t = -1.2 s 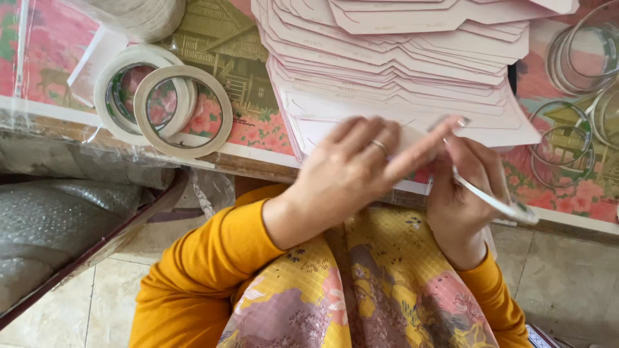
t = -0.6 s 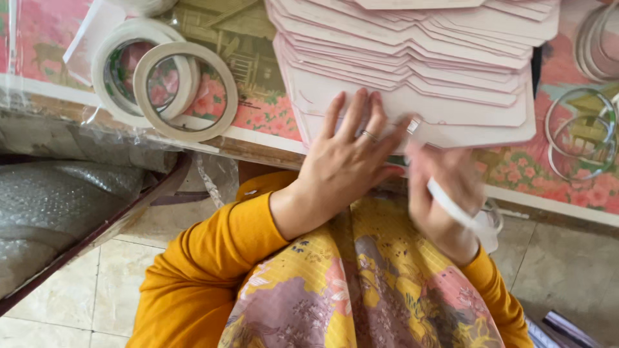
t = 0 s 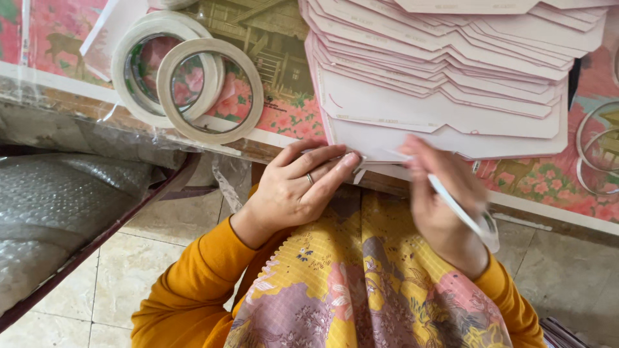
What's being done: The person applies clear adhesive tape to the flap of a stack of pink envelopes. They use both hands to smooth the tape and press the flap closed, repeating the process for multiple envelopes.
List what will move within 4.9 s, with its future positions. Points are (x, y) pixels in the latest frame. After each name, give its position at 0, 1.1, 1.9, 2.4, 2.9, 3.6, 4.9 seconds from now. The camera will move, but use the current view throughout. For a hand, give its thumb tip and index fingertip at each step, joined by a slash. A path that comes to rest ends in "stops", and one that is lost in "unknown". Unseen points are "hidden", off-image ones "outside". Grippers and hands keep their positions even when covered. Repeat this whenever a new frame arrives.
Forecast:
thin white tape roll: (464, 213) (515, 204) (529, 199) (462, 196) (505, 199) (516, 207) (510, 191)
left hand: (340, 180)/(358, 160) (368, 176)/(394, 152) (400, 147)/(429, 114) (322, 175)/(342, 154) (364, 182)/(385, 164) (409, 115)/(437, 81) (419, 172)/(453, 145)
right hand: (415, 159)/(410, 138) (469, 145)/(469, 141) (502, 168)/(504, 131) (413, 166)/(399, 154) (460, 147)/(460, 141) (469, 156)/(474, 119) (467, 144)/(466, 134)

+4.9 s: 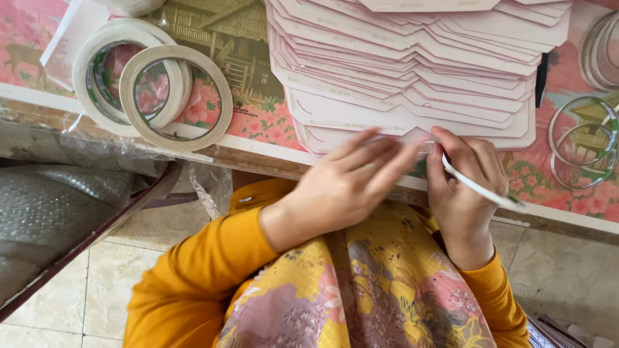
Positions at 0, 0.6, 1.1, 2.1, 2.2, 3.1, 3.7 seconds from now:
thin white tape roll: (482, 187) (494, 190) (454, 191) (509, 205) (489, 199) (534, 149) (461, 169)
fanned stack of pink envelopes: (411, 72) (419, 67) (393, 68) (416, 74) (418, 71) (422, 34) (397, 40)
left hand: (389, 171)/(419, 142) (361, 91)/(397, 58) (301, 154)/(338, 123) (421, 132)/(449, 99) (411, 145)/(425, 121) (323, 119)/(285, 35) (311, 125)/(249, 43)
right hand: (439, 141)/(437, 131) (453, 148)/(464, 107) (407, 160)/(395, 148) (469, 139)/(469, 132) (449, 138)/(444, 130) (472, 80)/(461, 75) (405, 110)/(390, 100)

